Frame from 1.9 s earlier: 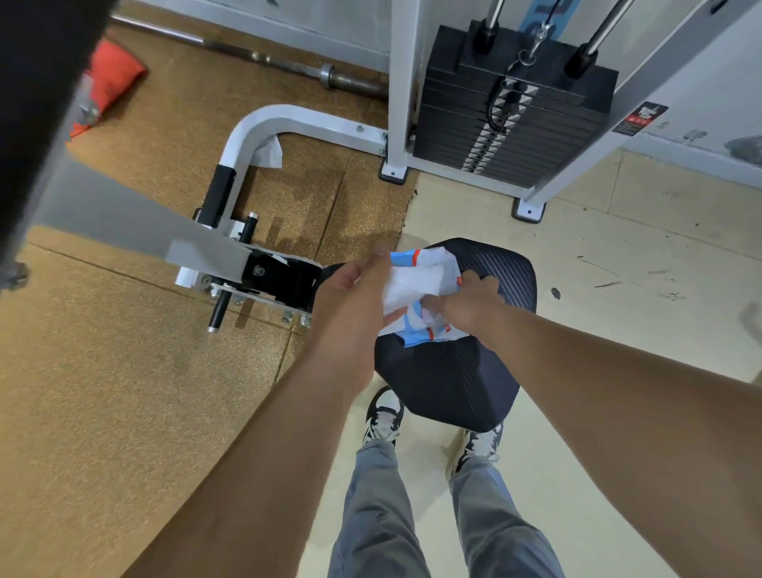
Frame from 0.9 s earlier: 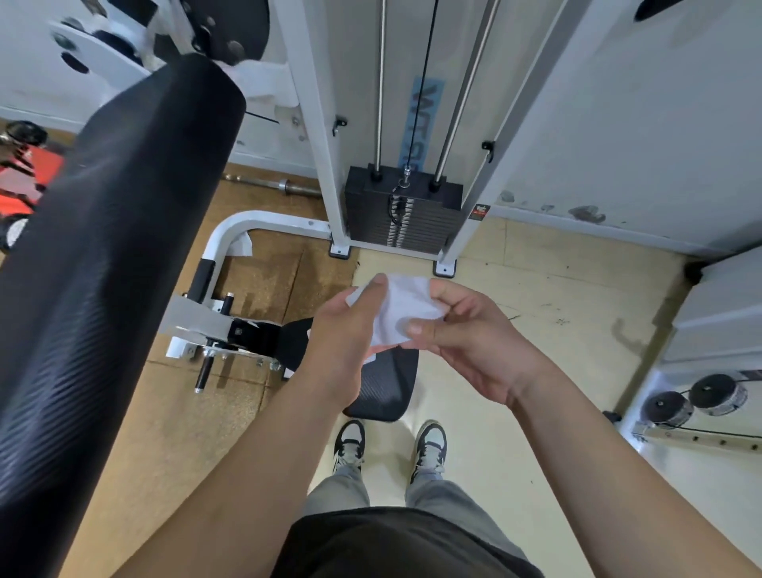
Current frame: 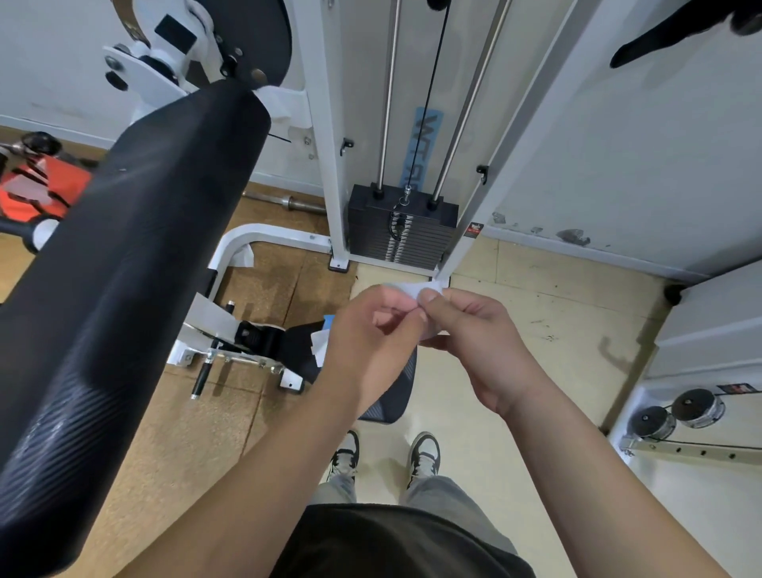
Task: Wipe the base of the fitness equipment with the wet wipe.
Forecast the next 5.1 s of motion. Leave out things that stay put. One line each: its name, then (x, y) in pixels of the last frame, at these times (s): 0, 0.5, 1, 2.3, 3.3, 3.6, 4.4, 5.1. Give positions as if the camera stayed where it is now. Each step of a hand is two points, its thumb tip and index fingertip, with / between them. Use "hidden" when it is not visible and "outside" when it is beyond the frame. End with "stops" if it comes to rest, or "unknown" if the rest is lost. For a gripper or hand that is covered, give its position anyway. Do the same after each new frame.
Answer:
white wet wipe: (417, 298) (410, 435) outside outside outside outside outside (117, 285)
left hand: (421, 314)/(415, 311) (412, 447)/(424, 461) outside outside outside outside outside (117, 273)/(125, 275)
right hand: (424, 292)/(412, 321) (428, 448)/(388, 451) outside outside outside outside outside (132, 280)/(131, 283)

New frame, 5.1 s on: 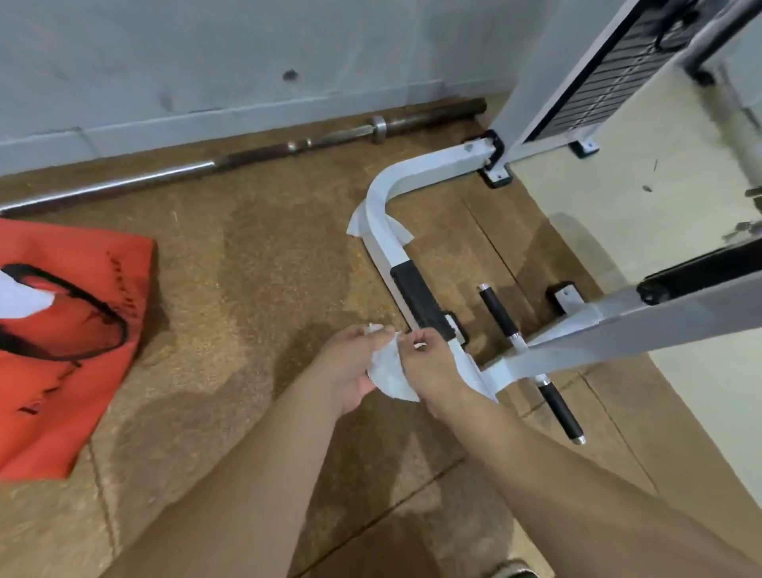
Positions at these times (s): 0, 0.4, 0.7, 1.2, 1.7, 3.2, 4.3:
white wet wipe: (391, 367) (375, 357) (390, 351) (437, 354) (515, 414) (547, 392) (530, 405)
left hand: (397, 337)/(393, 335) (381, 332)/(370, 335) (383, 335)/(386, 336) (407, 347)/(410, 346) (502, 382)/(500, 384) (496, 396)/(493, 387) (501, 389)/(493, 388)
right hand: (400, 338)/(403, 346) (372, 330)/(369, 338) (391, 346)/(383, 341) (471, 348)/(460, 341) (538, 389)/(526, 393) (581, 376)/(580, 373) (558, 370)/(543, 393)

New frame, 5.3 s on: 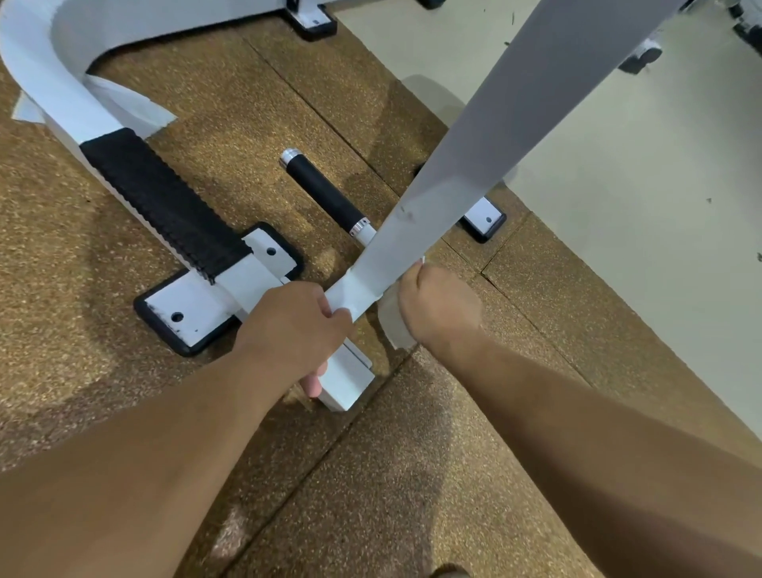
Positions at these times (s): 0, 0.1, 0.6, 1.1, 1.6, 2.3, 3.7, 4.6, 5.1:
white wet wipe: (395, 319) (406, 292) (413, 319) (419, 320) (429, 283) (428, 342) (429, 315) (426, 282) (433, 309)
left hand: (346, 307)/(334, 320) (346, 305)/(335, 319) (343, 304)/(333, 315) (348, 345)/(341, 336) (369, 336)/(353, 341) (370, 334)/(354, 339) stops
right hand: (417, 258)/(417, 284) (416, 284)/(419, 279) (428, 262)/(418, 294) (441, 269)/(430, 298) (440, 284)/(435, 306) (470, 312)/(456, 338) (421, 334)/(443, 344) (425, 278)/(426, 304) (438, 313)/(442, 314)

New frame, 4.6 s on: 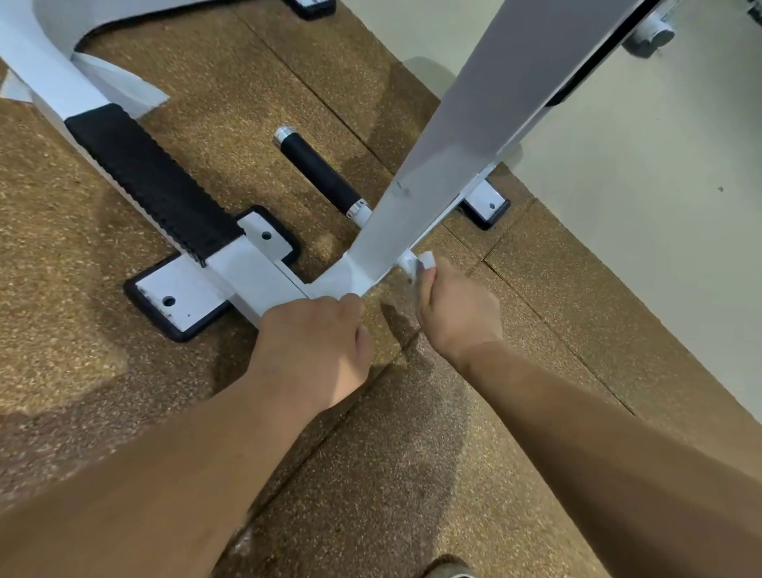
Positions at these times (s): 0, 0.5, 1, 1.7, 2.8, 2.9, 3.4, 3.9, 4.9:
white wet wipe: (425, 267) (433, 295) (444, 274) (439, 306) (422, 312) (426, 313) (438, 306) (429, 297) (427, 317)
right hand: (423, 263)/(425, 289) (438, 299)/(442, 300) (447, 271)/(440, 298) (440, 311)/(448, 298) (414, 256)/(413, 281) (412, 254)/(413, 287) (413, 269)/(410, 301) (390, 295)/(422, 296) (439, 245)/(439, 288)

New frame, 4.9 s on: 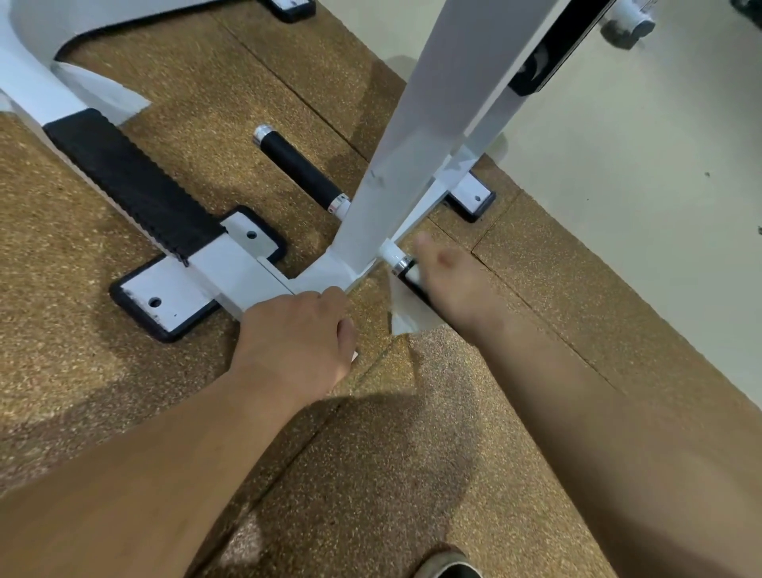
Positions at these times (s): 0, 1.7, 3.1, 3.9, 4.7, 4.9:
white wet wipe: (411, 306) (408, 310) (518, 409) (508, 339) (471, 387) (413, 359)
left hand: (355, 308)/(336, 317) (392, 288)/(386, 282) (501, 387)/(529, 346) (493, 344)/(516, 324) (468, 407)/(475, 393) (428, 347)/(439, 351)
right hand: (420, 234)/(422, 277) (487, 282)/(467, 301) (517, 324)/(494, 335) (497, 317)/(479, 321) (496, 350)/(478, 350) (447, 389)/(438, 397)

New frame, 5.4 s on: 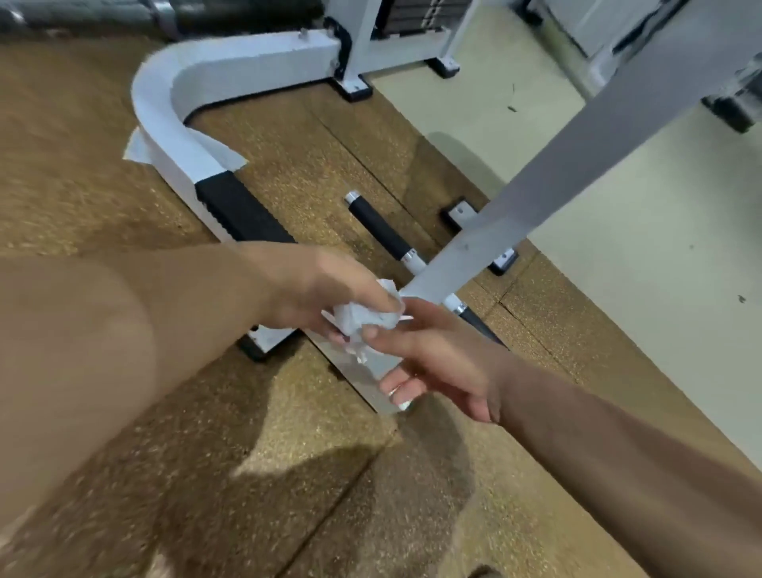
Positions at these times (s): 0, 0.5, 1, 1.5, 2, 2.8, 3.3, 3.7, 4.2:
white wet wipe: (367, 317) (303, 271) (284, 193) (292, 218) (358, 218) (357, 227) (361, 227) (363, 225) (360, 214)
left hand: (400, 310)/(398, 322) (302, 256)/(302, 258) (244, 170)/(241, 165) (243, 180)/(238, 195) (327, 215)/(304, 211) (292, 257)/(299, 218) (299, 255)/(310, 226) stops
right hand: (361, 338)/(368, 319) (334, 255)/(328, 262) (319, 194)/(304, 193) (329, 204)/(317, 212) (391, 183)/(389, 194) (335, 220)/(369, 222) (355, 229)/(365, 234) (342, 227)/(357, 233) (357, 227)/(367, 221)

